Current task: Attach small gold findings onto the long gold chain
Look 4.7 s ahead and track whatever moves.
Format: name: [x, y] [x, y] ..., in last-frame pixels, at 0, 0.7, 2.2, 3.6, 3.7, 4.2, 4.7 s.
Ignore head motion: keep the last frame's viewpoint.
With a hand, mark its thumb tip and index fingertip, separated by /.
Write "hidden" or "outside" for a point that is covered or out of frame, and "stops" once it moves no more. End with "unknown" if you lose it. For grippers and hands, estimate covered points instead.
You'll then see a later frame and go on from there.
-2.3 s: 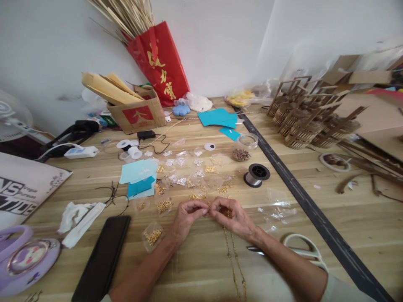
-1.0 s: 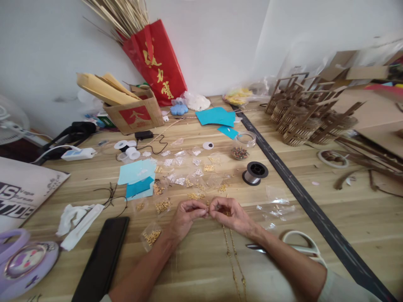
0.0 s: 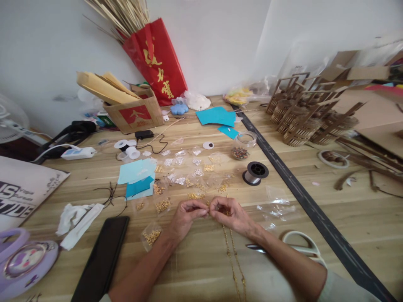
long gold chain: [231, 249] [231, 249] [232, 252] [229, 257] stops
left hand: [209, 213]/[206, 210] [209, 213]/[207, 211] [208, 209]/[207, 213] [200, 202]/[200, 196] [197, 200]/[197, 198] [193, 199]/[197, 209] [207, 205]/[209, 208]
right hand: [210, 214]/[212, 216] [210, 214]/[211, 217] [208, 214]/[209, 216] [213, 207]/[213, 208] [213, 206]/[213, 207] [215, 202]/[215, 204] [213, 210]/[210, 211]

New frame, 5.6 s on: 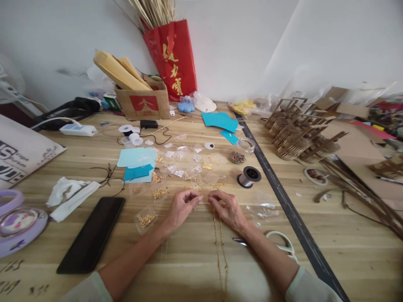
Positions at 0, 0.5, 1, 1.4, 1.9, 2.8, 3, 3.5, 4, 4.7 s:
left hand: [202, 198]/[200, 201] [200, 194]/[199, 198] [201, 194]/[198, 199] [201, 195]/[199, 200] [203, 203]/[203, 206] [203, 202]/[203, 206] [205, 201]/[203, 205] [205, 191]/[204, 200] [213, 189]/[212, 192] [216, 187]/[214, 189]
right hand: [211, 199]/[208, 201] [212, 201]/[208, 201] [214, 196]/[211, 200] [221, 189]/[219, 192] [207, 207]/[202, 202] [209, 203]/[205, 205] [210, 202]/[206, 204] [221, 188]/[219, 190] [224, 184]/[223, 187] [224, 184]/[222, 186]

